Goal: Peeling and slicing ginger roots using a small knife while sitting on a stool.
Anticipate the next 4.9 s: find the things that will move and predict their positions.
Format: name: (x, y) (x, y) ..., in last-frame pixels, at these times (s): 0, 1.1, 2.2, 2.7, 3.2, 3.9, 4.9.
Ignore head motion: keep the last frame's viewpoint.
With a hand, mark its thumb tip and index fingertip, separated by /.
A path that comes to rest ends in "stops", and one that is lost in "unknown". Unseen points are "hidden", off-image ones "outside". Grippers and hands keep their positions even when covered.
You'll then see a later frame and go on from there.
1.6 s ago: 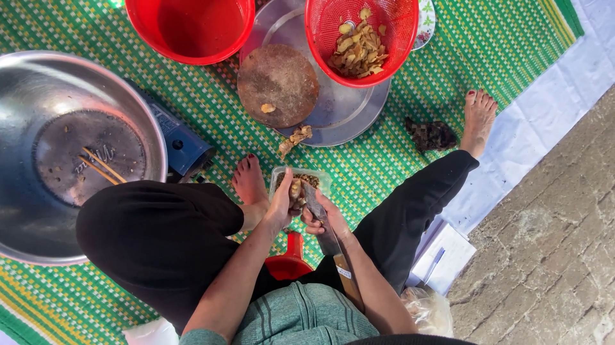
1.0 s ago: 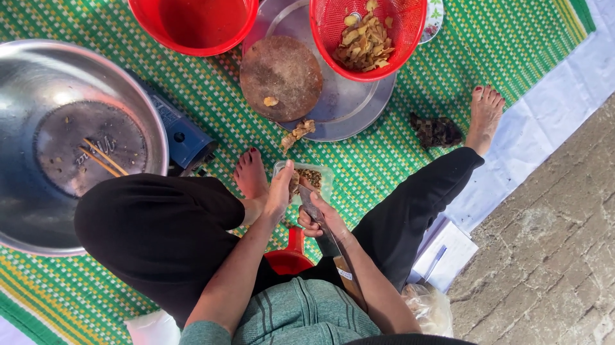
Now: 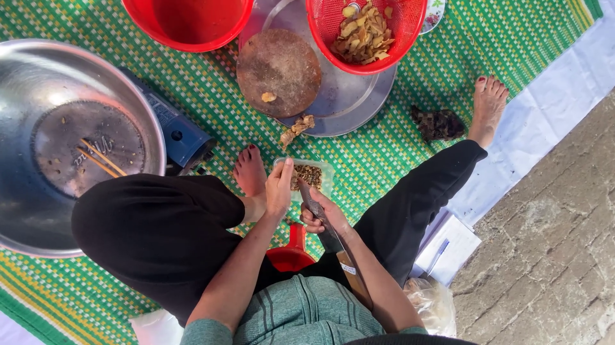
left hand: (290, 160)/(291, 181) (292, 158)/(298, 175) (300, 164)/(300, 181) (296, 164)/(300, 182) (294, 160)/(305, 169) (314, 171)/(317, 175) (299, 157)/(307, 162)
right hand: (311, 186)/(305, 212) (314, 186)/(307, 189) (308, 192)/(303, 176) (318, 187)/(309, 181) (317, 190)/(308, 180) (307, 193)/(306, 187) (310, 193)/(306, 187)

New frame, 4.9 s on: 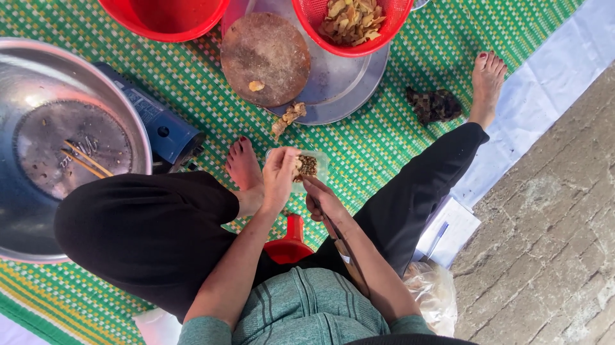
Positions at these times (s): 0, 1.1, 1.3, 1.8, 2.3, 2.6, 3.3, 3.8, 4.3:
left hand: (290, 146)/(299, 151) (290, 151)/(301, 158) (297, 154)/(306, 160) (300, 157)/(305, 161) (287, 150)/(299, 156) (290, 151)/(302, 161) (298, 151)/(302, 152) (307, 156)/(305, 152) (308, 167)/(299, 153)
right hand: (304, 182)/(300, 176) (311, 180)/(305, 171) (309, 180)/(303, 170) (305, 180)/(300, 174) (317, 176)/(307, 165) (319, 175)/(305, 167) (317, 174)/(311, 164) (321, 170)/(303, 171) (328, 166)/(310, 175)

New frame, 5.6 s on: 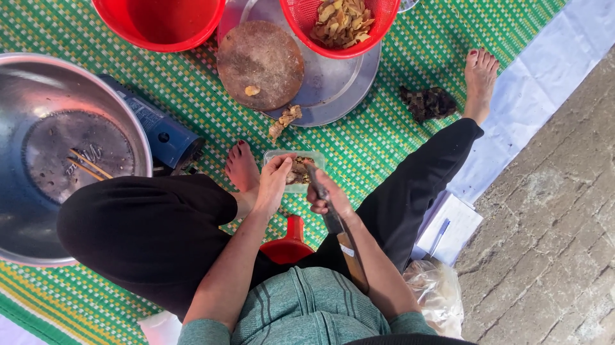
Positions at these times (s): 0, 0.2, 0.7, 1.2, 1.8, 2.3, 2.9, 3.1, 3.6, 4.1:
wooden-handled knife: (335, 224) (336, 224) (336, 227) (335, 226) (336, 225) (339, 232) (330, 253) (323, 253) (322, 239) (328, 228)
knobby ginger root: (297, 169) (298, 168) (295, 170) (294, 167) (295, 170) (290, 172) (296, 180) (294, 185) (273, 181) (287, 171)
left hand: (292, 158)/(299, 154) (294, 158)/(300, 155) (296, 154)/(298, 156) (291, 156)/(289, 153) (287, 156)/(290, 155) (291, 178)/(286, 164) (283, 164)/(300, 165) (290, 165)/(300, 169) (279, 178)/(272, 181) (285, 160)/(287, 168)
right hand: (317, 168)/(303, 171) (317, 168)/(305, 161) (314, 176)/(303, 166) (312, 175)/(306, 165) (316, 170)/(303, 189) (319, 176)/(308, 203) (314, 194)/(305, 174) (306, 197)/(296, 176) (299, 188)/(279, 182) (313, 169)/(292, 176)

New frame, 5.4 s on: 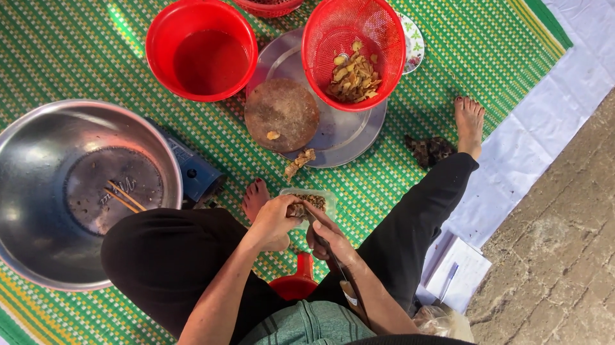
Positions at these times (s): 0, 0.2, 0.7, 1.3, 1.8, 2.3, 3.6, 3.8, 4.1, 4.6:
knobby ginger root: (298, 209) (300, 208) (300, 209) (299, 206) (296, 207) (297, 206) (301, 196) stops
left hand: (301, 222)/(301, 204) (300, 219)/(303, 201) (296, 219)/(301, 203) (301, 214)/(300, 199) (298, 219)/(298, 201) (301, 212)/(300, 200) (305, 197)/(296, 189) (305, 196)/(295, 189) (307, 197)/(303, 185) (309, 196)/(307, 181)
right hand: (315, 221)/(305, 202) (315, 219)/(306, 201) (320, 213)/(308, 201) (313, 217)/(306, 202) (324, 208)/(311, 199) (327, 209)/(314, 199) (320, 214)/(311, 203) (321, 212)/(309, 201) (329, 217)/(311, 211) (325, 217)/(311, 207)

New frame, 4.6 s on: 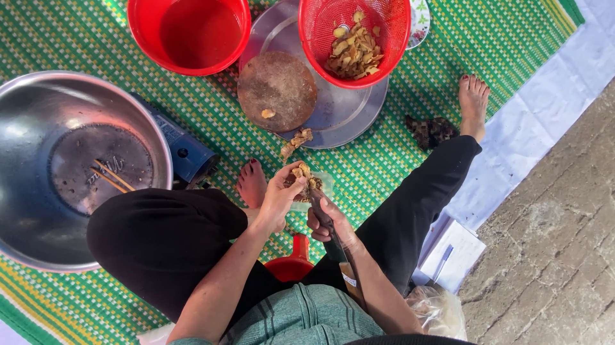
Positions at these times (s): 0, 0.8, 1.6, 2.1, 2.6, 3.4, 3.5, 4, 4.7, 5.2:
left hand: (306, 176)/(303, 161) (305, 176)/(302, 162) (303, 175)/(300, 161) (305, 178)/(298, 164) (311, 186)/(304, 168) (310, 182)/(305, 164) (310, 184)/(303, 166) (301, 186)/(299, 170) (296, 175)/(296, 167) (293, 175)/(296, 169)
right hand: (322, 198)/(307, 187) (326, 195)/(307, 195) (320, 197)/(305, 188) (324, 192)/(310, 183) (319, 194)/(309, 184) (317, 194)/(311, 179) (317, 193)/(310, 180) (309, 201)/(304, 192) (313, 197)/(304, 185) (313, 198)/(304, 187)

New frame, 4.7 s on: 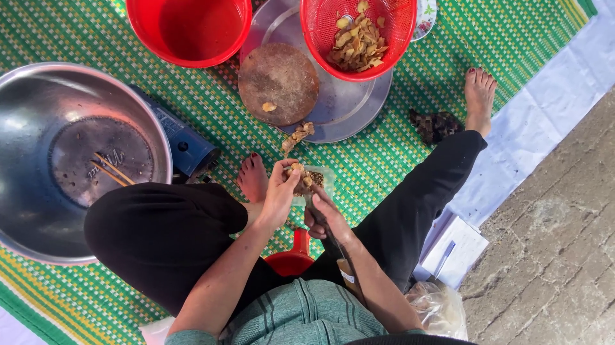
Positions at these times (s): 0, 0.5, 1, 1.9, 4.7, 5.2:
right hand: (314, 192)/(306, 180) (314, 193)/(305, 183) (326, 188)/(313, 178) (318, 193)/(306, 182) unknown

